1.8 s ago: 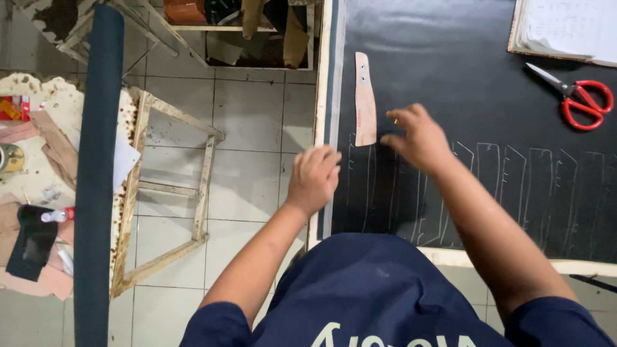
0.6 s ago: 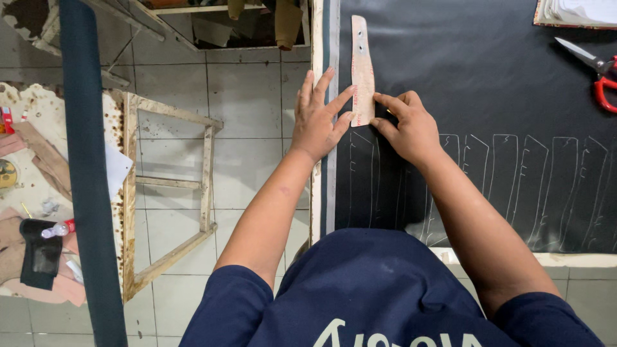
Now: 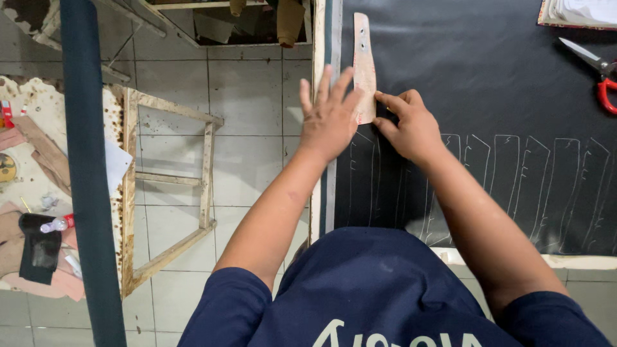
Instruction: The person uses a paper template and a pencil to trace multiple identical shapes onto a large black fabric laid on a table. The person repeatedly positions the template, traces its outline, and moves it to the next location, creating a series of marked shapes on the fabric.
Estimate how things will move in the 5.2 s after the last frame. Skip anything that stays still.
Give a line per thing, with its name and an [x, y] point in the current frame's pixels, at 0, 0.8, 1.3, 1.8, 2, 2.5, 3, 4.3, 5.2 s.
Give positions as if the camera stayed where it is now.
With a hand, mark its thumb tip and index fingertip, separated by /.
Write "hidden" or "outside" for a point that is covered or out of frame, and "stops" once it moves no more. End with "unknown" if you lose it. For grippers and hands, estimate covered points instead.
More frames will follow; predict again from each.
thin yellow marking pencil: hidden hidden [356, 23] [359, 9] [372, 27] [381, 118] [378, 121] [369, 41] hidden
left hand: [352, 117]/[360, 92] [390, 134]/[387, 119] [381, 94]/[355, 69] [369, 100]/[366, 83] [364, 106]/[364, 91] [362, 112]/[361, 92] [354, 102]/[364, 86] [353, 106]/[361, 89] [353, 106]/[351, 74]
right hand: [377, 119]/[379, 97] [352, 107]/[355, 104] [357, 11]/[361, 12] outside [375, 20]/[378, 16] [387, 117]/[390, 113] [379, 121]/[382, 119] [370, 35]/[373, 33] [347, 41]/[357, 12]

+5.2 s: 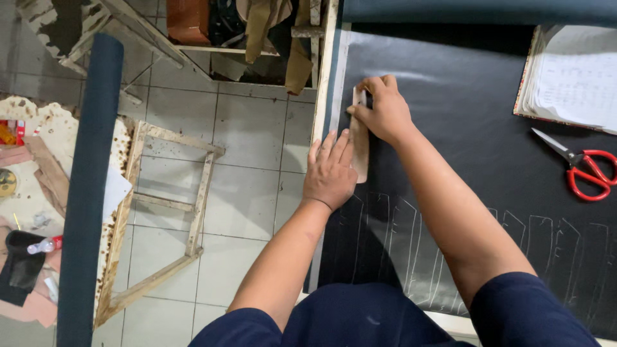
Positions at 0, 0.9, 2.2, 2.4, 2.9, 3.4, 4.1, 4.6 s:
pale pink paper template: [360, 135] [394, 137] [386, 139] [386, 140] [385, 138] [385, 134] stops
thin yellow marking pencil: hidden [398, 184] hidden hidden hidden hidden [379, 92] [401, 96]
left hand: [351, 167]/[351, 139] [354, 165]/[353, 139] [374, 178]/[375, 145] [374, 178]/[376, 150] [374, 180]/[375, 152] [387, 176]/[377, 148] [383, 175]/[381, 165] [378, 166]/[386, 146]
right hand: [350, 110]/[361, 88] [387, 187]/[390, 181] [388, 177]/[397, 145] [388, 177]/[397, 145] [390, 176]/[397, 146] [378, 134]/[383, 131] [377, 81]/[380, 79] [405, 91]/[407, 89]

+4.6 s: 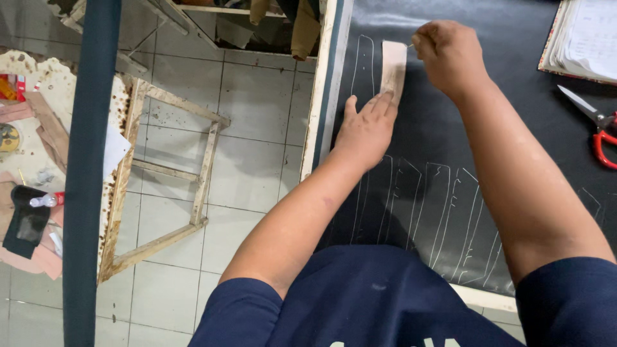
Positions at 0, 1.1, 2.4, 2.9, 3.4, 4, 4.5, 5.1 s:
pale pink paper template: [391, 87] [394, 92] [391, 93] [387, 96] [495, 45] [419, 100] stops
thin yellow marking pencil: [412, 44] [386, 148] [392, 134] hidden hidden [439, 131] stops
left hand: [382, 124]/[392, 102] [382, 136]/[391, 110] [380, 134]/[387, 106] [378, 137]/[381, 103] [377, 129]/[376, 91] [392, 140]/[402, 109] [393, 145]/[403, 118] [394, 145]/[403, 119]
right hand: [416, 38]/[419, 37] [387, 152]/[390, 148] [399, 135]/[398, 133] [384, 78]/[405, 38] [496, 72]/[507, 72] [422, 145]/[431, 117] stops

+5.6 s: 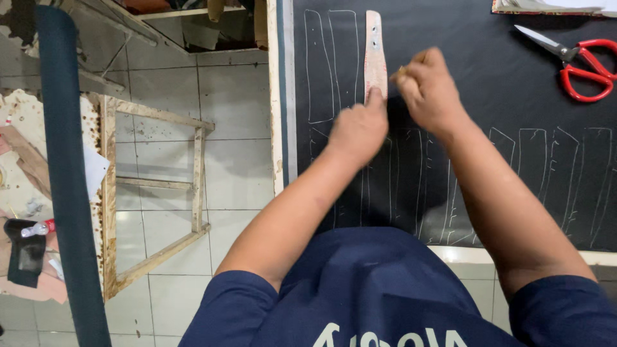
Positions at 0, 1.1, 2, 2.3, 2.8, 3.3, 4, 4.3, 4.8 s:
pale pink paper template: [375, 67] [377, 67] [376, 66] [377, 66] [376, 66] [376, 66] [376, 66] [377, 68] [405, 22]
thin yellow marking pencil: hidden hidden [393, 102] [393, 121] [388, 82] [384, 42] [382, 26] hidden hidden
left hand: [375, 120]/[376, 103] [382, 130]/[377, 114] [371, 112]/[376, 110] [369, 113]/[370, 105] [359, 106]/[370, 103] [371, 115]/[369, 104] [371, 120]/[370, 103] [373, 119]/[368, 84] [373, 112]/[361, 69]
right hand: [397, 74]/[395, 76] [369, 33]/[375, 34] [397, 102]/[401, 97] [398, 123]/[401, 119] [372, 123]/[377, 118] [394, 37]/[394, 36] [391, 19]/[393, 17] [374, 28]/[379, 4] outside

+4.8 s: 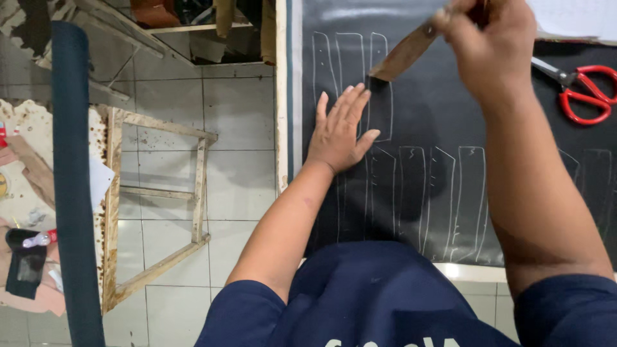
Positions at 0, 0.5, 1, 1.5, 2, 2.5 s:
pale pink paper template: [410, 48] [434, 61] [406, 84] stops
left hand: [377, 131]/[366, 90] [379, 122]/[373, 95] [399, 128]/[398, 91] [399, 135]/[397, 99] stops
right hand: [438, 24]/[450, 24] [429, 126]/[438, 123] [419, 124]/[421, 100] [414, 131]/[418, 106] stops

